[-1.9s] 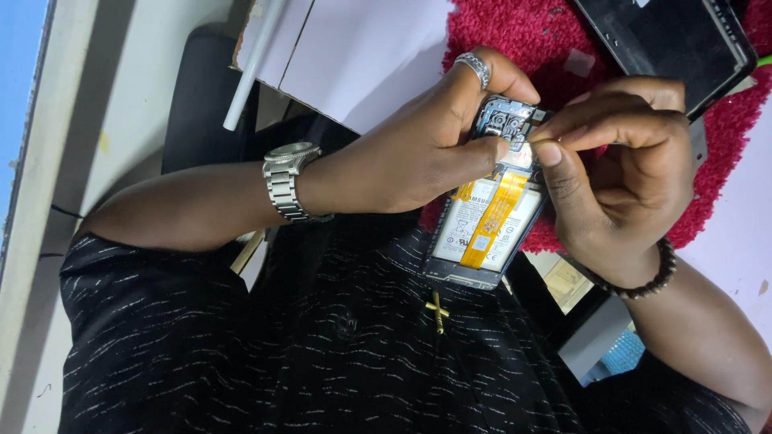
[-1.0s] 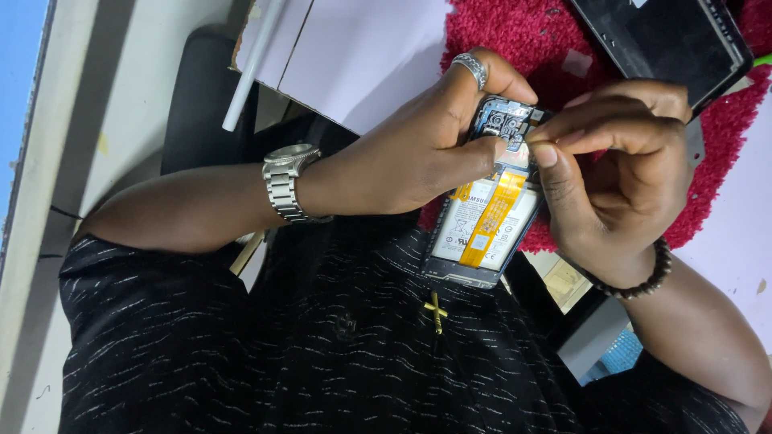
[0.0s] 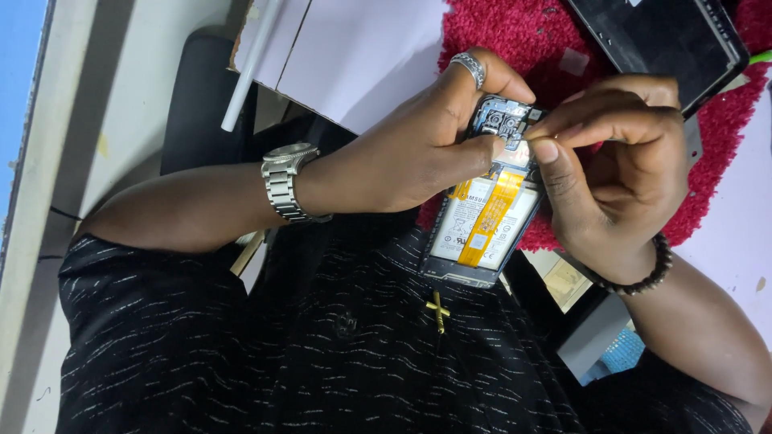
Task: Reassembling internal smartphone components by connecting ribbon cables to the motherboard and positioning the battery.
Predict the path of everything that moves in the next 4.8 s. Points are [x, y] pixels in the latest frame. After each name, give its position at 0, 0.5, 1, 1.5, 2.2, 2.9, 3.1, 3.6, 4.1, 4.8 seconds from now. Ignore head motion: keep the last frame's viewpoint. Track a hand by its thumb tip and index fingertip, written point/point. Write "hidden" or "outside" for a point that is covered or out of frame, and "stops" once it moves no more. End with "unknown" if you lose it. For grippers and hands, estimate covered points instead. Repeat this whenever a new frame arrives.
opened smartphone body with battery: [485, 197] [486, 198] [487, 197] [487, 197] [486, 197] [487, 197] [488, 196] [488, 196] [504, 191] [502, 188]
blue motherboard: [514, 134] [517, 135] [516, 135] [516, 135] [514, 135] [515, 135] [515, 134] [516, 135] [530, 133] [528, 128]
thin metal needle tool: [539, 137] [543, 139] [540, 140] [540, 140] [538, 140] [538, 139] [540, 137] [539, 139] [611, 134] hidden
right hand: [542, 133]/[571, 136] [543, 134]/[579, 138] [543, 134]/[576, 138] [544, 135]/[575, 139] [542, 135]/[570, 140] [542, 134]/[575, 137] [542, 133]/[578, 137] [544, 133]/[577, 136] [663, 111]/[685, 99] [519, 167]/[530, 157]

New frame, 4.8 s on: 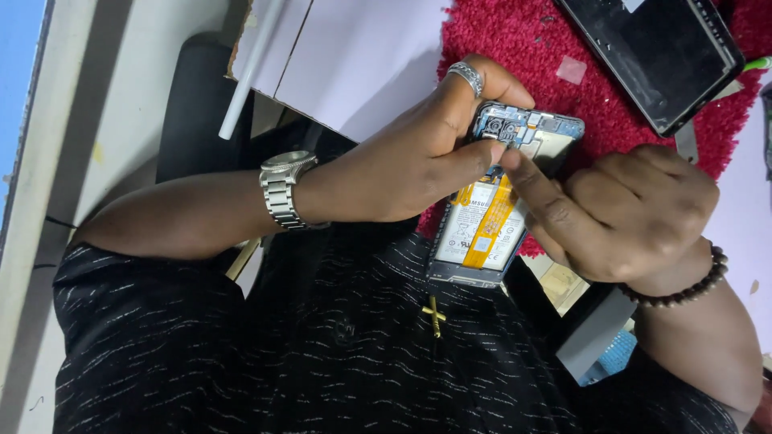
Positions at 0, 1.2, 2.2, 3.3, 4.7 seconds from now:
opened smartphone body with battery: [498, 197] [494, 199] [528, 151] [523, 167] [513, 160]
blue motherboard: [523, 137] [520, 136] [528, 84] [542, 100] [535, 100]
left hand: [495, 150]/[521, 110] [498, 147]/[516, 114] [466, 73]/[538, 52] [535, 171]/outside [512, 153]/[524, 61]
right hand: [515, 175]/[525, 166] [522, 181]/[516, 151] [563, 124]/[592, 51] [561, 152]/[647, 98] [695, 70]/[648, 78]

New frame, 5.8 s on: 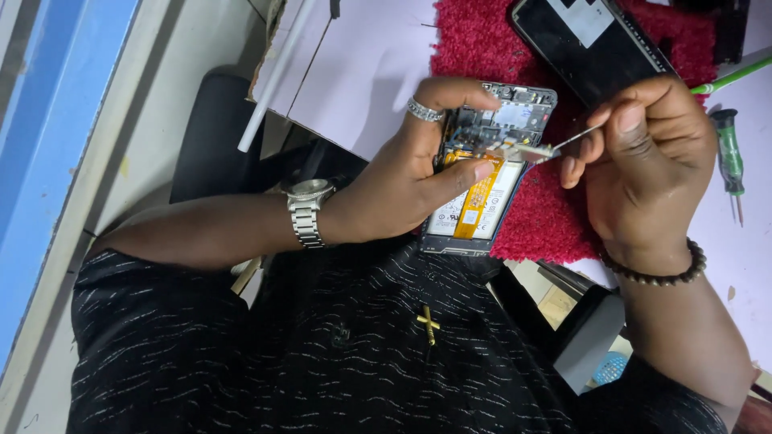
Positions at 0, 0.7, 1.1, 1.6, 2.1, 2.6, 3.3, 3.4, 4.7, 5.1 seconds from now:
opened smartphone body with battery: [485, 172] [484, 168] [485, 168] [483, 171] [481, 176] [488, 210] [505, 205] [501, 201] stops
blue motherboard: [504, 149] [483, 197] [484, 197] [485, 196] [487, 188] [534, 204] [526, 212] [523, 209] [499, 201] [499, 203]
thin metal needle tool: [579, 136] [591, 142] [625, 134] hidden hidden hidden hidden hidden hidden hidden
left hand: [484, 164]/[486, 103] [456, 190]/[468, 179] [470, 191]/[469, 180] [459, 187]/[469, 179] [490, 192]/[480, 170] [524, 211]/[552, 199] [525, 214]/[653, 183] [512, 213]/[641, 168] [493, 249]/[494, 164] [486, 238]/[490, 172]
right hand: [621, 108]/[604, 121] [653, 114]/[641, 120] [681, 105]/[660, 111] [692, 159]/[662, 142] [508, 235]/[542, 192] [498, 244]/[540, 225] [499, 244]/[512, 235] [499, 243]/[509, 234] [485, 247]/[493, 227] [481, 244]/[490, 228]

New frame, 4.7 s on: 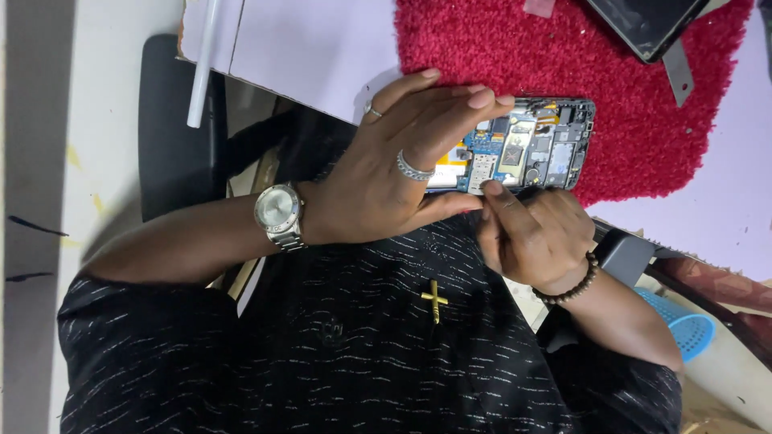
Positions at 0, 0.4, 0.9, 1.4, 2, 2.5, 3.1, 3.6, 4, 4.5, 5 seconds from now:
opened smartphone body with battery: [495, 146] [497, 146] [500, 145] stops
thin metal needle tool: hidden hidden hidden hidden hidden hidden hidden hidden [582, 133] [557, 140] [546, 144]
left hand: [498, 210]/[488, 103] [488, 199]/[482, 113] [482, 190]/[497, 120] [482, 192]/[499, 128] [486, 193]/[485, 135] [490, 199]/[485, 139] [504, 178]/[507, 169] [503, 170]/[514, 112] stops
right hand: [488, 209]/[495, 184] [484, 206]/[492, 186] [486, 200]/[491, 189] [482, 205]/[489, 190] [480, 206]/[488, 191] [465, 248]/[489, 208] [614, 207]/[584, 183] [621, 146]/[638, 135] [613, 144]/[633, 135] [595, 133]/[614, 131] [582, 135]/[601, 131]

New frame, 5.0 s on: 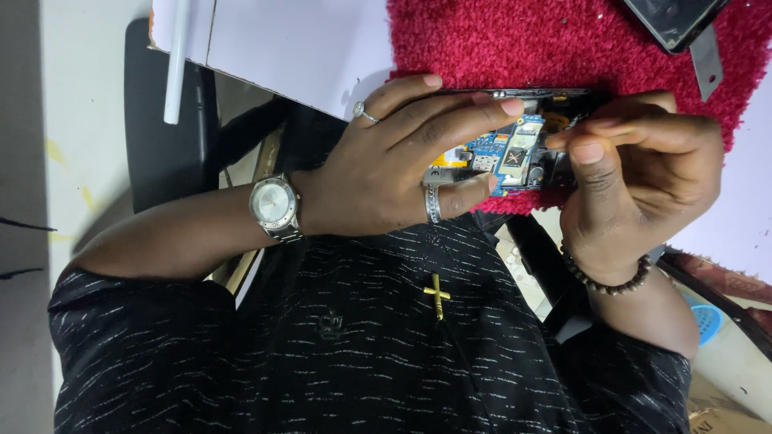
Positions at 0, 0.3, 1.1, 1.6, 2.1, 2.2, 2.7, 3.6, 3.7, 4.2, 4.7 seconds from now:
right hand: [589, 137]/[611, 132] [601, 136]/[621, 131] [589, 138]/[610, 134] [581, 139]/[601, 136] [584, 138]/[605, 134] [585, 137]/[607, 135] [584, 135]/[607, 133] [588, 133]/[609, 136] [595, 131]/[616, 134] [594, 128]/[618, 132] [696, 134]/[693, 123]

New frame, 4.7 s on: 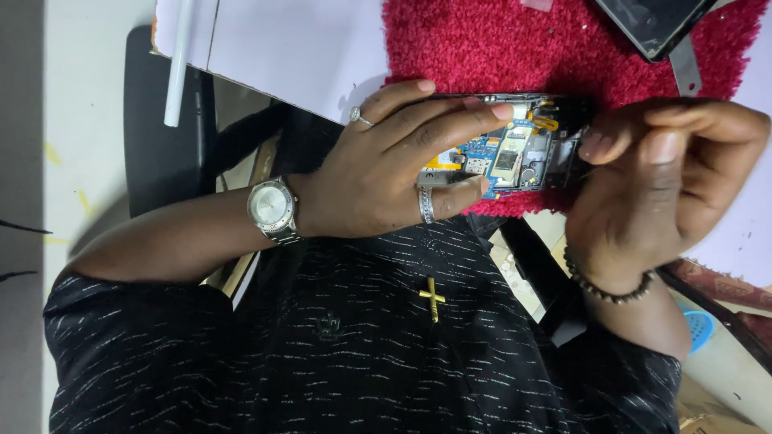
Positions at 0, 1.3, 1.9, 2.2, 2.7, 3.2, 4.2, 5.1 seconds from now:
opened smartphone body with battery: [495, 145] [493, 144] [490, 144] [491, 144] [491, 143] [488, 141] [482, 142] [476, 142]
blue motherboard: [493, 157] [493, 155] [495, 155] [495, 157] [494, 156] [489, 151] [478, 155] [464, 154]
left hand: [488, 178]/[500, 117] [484, 182]/[497, 114] [487, 185]/[501, 114] [485, 181]/[481, 169] [483, 195]/[468, 152] [495, 195]/[481, 113] [491, 190]/[471, 110] [487, 176]/[473, 108]

